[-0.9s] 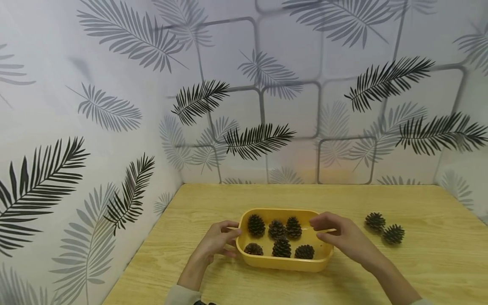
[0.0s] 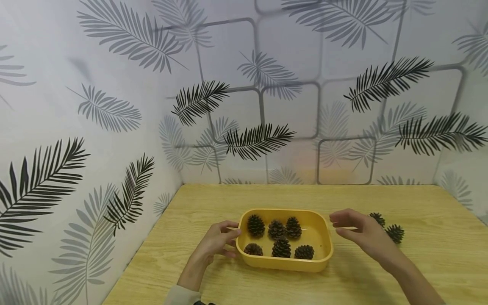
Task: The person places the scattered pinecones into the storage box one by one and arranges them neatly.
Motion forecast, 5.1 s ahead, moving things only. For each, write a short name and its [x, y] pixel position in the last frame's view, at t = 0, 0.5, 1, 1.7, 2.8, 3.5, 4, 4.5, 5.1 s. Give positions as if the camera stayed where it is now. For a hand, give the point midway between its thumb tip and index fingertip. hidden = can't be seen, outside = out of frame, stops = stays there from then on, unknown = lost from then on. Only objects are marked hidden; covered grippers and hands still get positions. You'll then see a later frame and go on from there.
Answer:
dark brown pinecone: [395, 234] [395, 234] [395, 234] [395, 234] [395, 234] [395, 234] [393, 235] [392, 233] [388, 226]
right hand: [326, 216] [335, 216] [349, 213] [372, 213] [388, 210] [389, 215] [382, 219] [380, 220] [375, 212]

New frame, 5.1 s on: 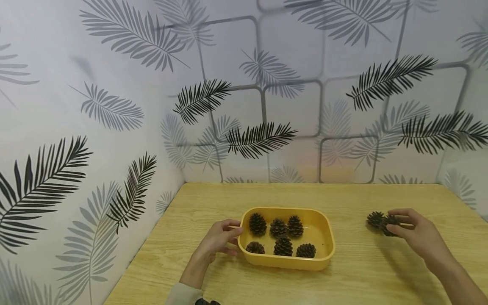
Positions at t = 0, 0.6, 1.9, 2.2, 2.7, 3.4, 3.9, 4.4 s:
dark brown pinecone: [390, 225] [382, 222] [354, 221] [346, 220] [330, 218] [317, 218] [311, 218] [310, 222]
right hand: [377, 211] [370, 209] [344, 208] [336, 206] [322, 204] [308, 206] [302, 208] [301, 212]

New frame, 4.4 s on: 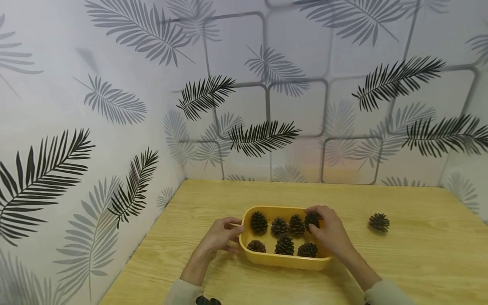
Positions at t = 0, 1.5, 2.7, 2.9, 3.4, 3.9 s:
right hand: [303, 212] [303, 216] [310, 206] [312, 205] [322, 200] [336, 197]

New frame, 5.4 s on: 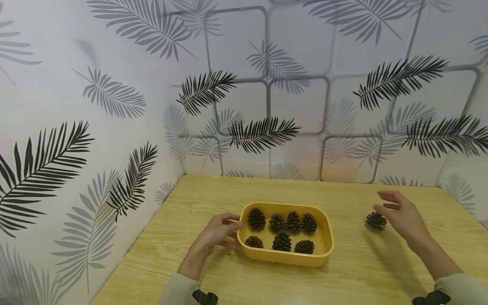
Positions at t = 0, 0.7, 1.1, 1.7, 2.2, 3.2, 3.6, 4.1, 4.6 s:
dark brown pinecone: [376, 221] [376, 221] [376, 221] [376, 221] [376, 220] [376, 219] [372, 218] [369, 218] [362, 219]
right hand: [366, 194] [370, 197] [371, 201] [368, 203] [363, 208] [362, 208] [358, 207] [354, 207] [348, 209]

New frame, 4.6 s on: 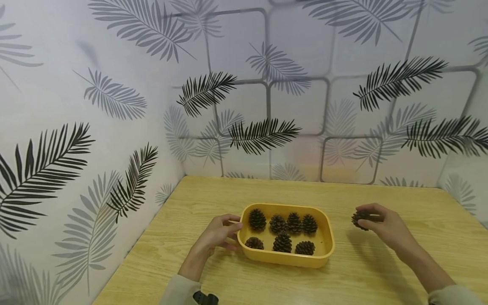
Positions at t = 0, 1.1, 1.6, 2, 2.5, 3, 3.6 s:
dark brown pinecone: [362, 219] [340, 221] [331, 222] [324, 223] [320, 229] [316, 243] hidden
right hand: [348, 210] [328, 210] [320, 212] [313, 215] [308, 222] [306, 234] unknown

